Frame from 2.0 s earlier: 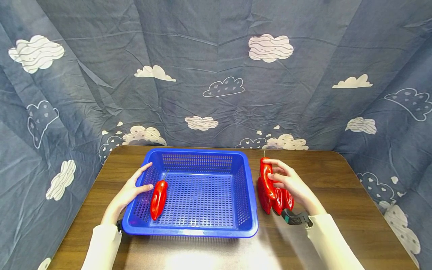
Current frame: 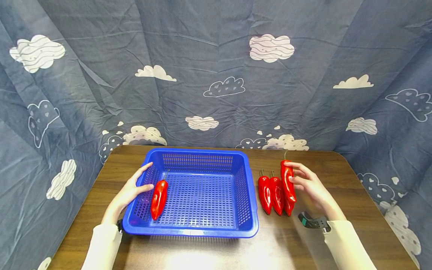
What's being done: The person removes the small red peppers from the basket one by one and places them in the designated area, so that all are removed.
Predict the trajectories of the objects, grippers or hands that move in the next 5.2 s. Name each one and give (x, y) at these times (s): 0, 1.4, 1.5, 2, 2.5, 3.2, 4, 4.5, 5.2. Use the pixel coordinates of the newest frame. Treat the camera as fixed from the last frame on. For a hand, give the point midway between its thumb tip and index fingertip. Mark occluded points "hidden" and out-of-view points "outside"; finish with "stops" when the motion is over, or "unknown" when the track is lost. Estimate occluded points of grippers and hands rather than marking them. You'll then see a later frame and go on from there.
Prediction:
red pepper: (288, 181) (301, 187) (302, 188) (302, 192) (302, 196) (300, 198) stops
right hand: (291, 170) (304, 176) (304, 177) (305, 181) (305, 185) (304, 188) (309, 185) (305, 179) (291, 174)

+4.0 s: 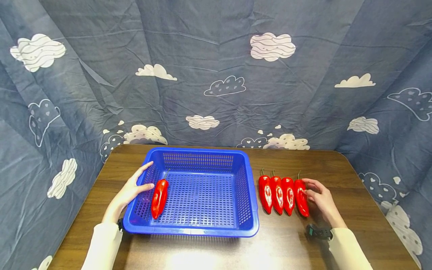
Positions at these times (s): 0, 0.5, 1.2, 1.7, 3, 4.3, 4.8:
right hand: (309, 184) (306, 178) (292, 173) (280, 170) (243, 169) (210, 177) (201, 180)

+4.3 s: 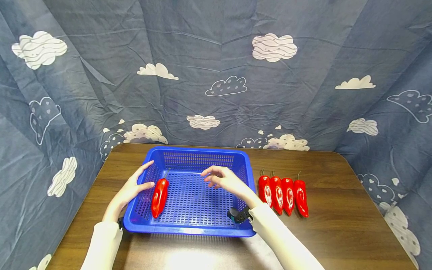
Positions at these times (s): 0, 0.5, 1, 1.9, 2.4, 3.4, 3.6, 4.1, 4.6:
right hand: (211, 177) (202, 180) (195, 182) (183, 188) (177, 192) (170, 194) (170, 194) (170, 197) (171, 197)

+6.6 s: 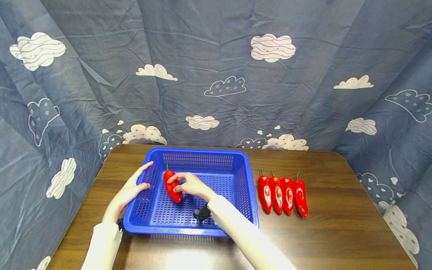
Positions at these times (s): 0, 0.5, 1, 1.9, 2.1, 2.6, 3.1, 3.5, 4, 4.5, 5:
red pepper: (172, 187) (174, 186) (178, 181) (195, 175) (198, 173) (205, 172) (211, 173) (218, 173) (228, 172) (238, 172) (252, 173)
right hand: (178, 187) (183, 184) (186, 178) (201, 170) (205, 168) (211, 167) (218, 166) (225, 164) (233, 162) (245, 162) (258, 162)

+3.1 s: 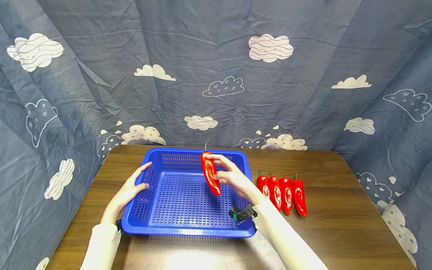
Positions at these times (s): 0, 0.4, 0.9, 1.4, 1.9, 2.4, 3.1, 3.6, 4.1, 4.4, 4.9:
red pepper: (210, 173) (217, 173) (226, 172) (237, 172) (250, 172) (258, 175) (270, 179) (279, 182) (289, 184) (292, 185) (296, 187)
right hand: (216, 166) (224, 164) (232, 163) (243, 162) (256, 162) (264, 164) (276, 169) (287, 171) (295, 174) (298, 175) (302, 177)

